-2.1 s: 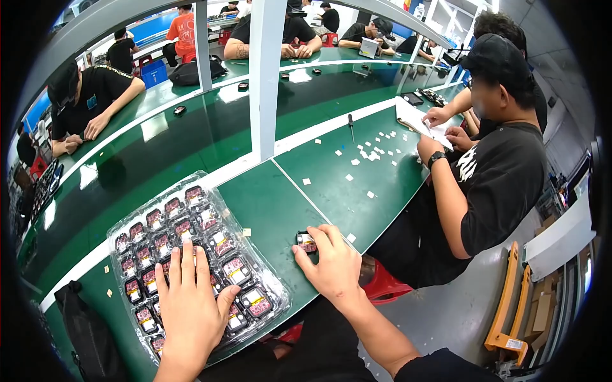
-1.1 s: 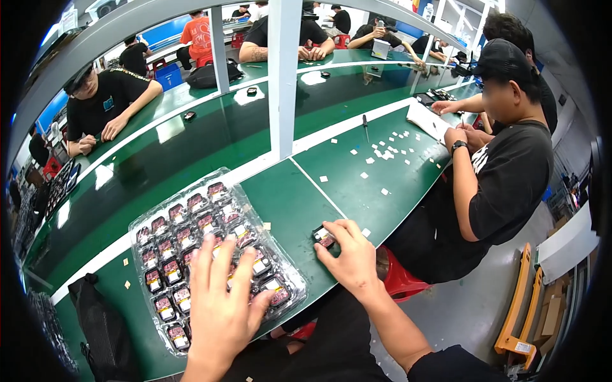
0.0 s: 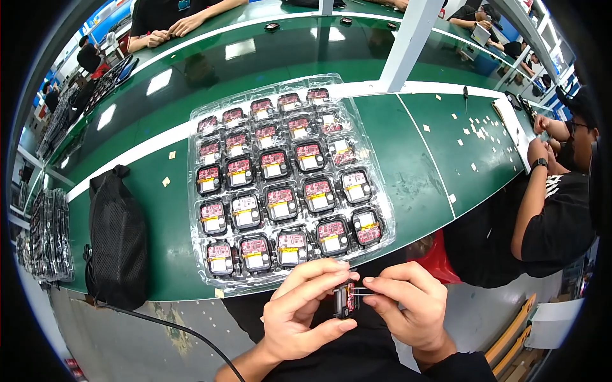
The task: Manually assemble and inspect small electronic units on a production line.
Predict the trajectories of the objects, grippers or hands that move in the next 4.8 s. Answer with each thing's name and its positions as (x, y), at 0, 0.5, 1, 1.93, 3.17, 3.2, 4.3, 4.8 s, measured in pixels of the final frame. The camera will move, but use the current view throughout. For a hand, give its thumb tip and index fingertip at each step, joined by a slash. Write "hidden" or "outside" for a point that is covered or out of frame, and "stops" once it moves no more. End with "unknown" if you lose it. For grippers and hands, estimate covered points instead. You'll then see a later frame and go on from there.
small black electronic unit with red circuit board: (345, 300) (341, 298) (344, 302) (343, 301) (345, 193) (346, 183) (341, 148) (341, 149)
metal tweezers: (373, 291) (370, 290) (367, 289) (366, 290) (416, 186) (415, 187) (404, 193) (404, 192)
left hand: (353, 324)/(345, 271) (351, 323)/(339, 273) (351, 325)/(341, 277) (350, 325)/(341, 277) (354, 229)/(342, 169) (352, 211)/(343, 156) (350, 193)/(342, 149) (353, 194)/(348, 152)
right hand: (362, 299)/(366, 279) (357, 296)/(362, 282) (366, 292)/(365, 282) (360, 291)/(363, 282) (409, 186)/(410, 178) (407, 185)/(407, 177) (399, 190)/(400, 181) (397, 191)/(399, 181)

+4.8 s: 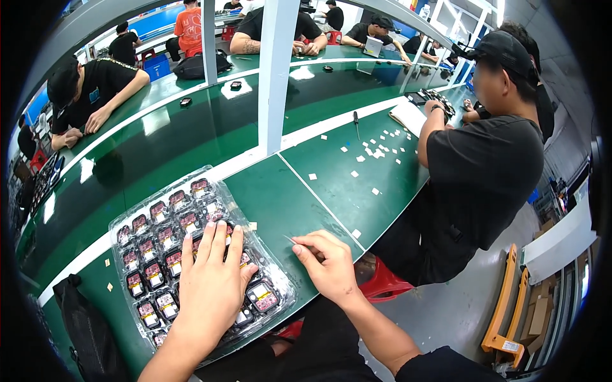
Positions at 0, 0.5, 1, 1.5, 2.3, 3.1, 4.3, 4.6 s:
left hand: (251, 267)/(234, 231) (250, 266)/(234, 232) (265, 274)/(226, 224) (147, 260)/(122, 210) (100, 326)/(108, 307) (104, 324)/(110, 308) (107, 323)/(115, 308) (107, 322)/(115, 308)
right hand: (296, 248)/(295, 238) (297, 247)/(297, 239) (297, 246)/(296, 238) (294, 235)/(295, 230) (295, 241)/(295, 235) stops

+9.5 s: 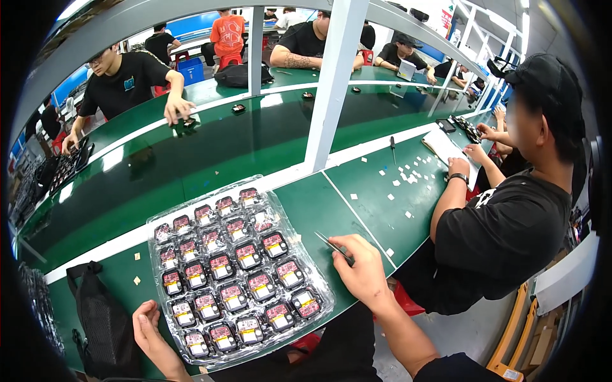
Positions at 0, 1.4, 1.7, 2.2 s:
metal tweezers: (335, 247) (285, 206) stops
right hand: (337, 253)/(333, 239) (335, 247)/(334, 226) (336, 248)/(333, 230) (337, 247)/(333, 231)

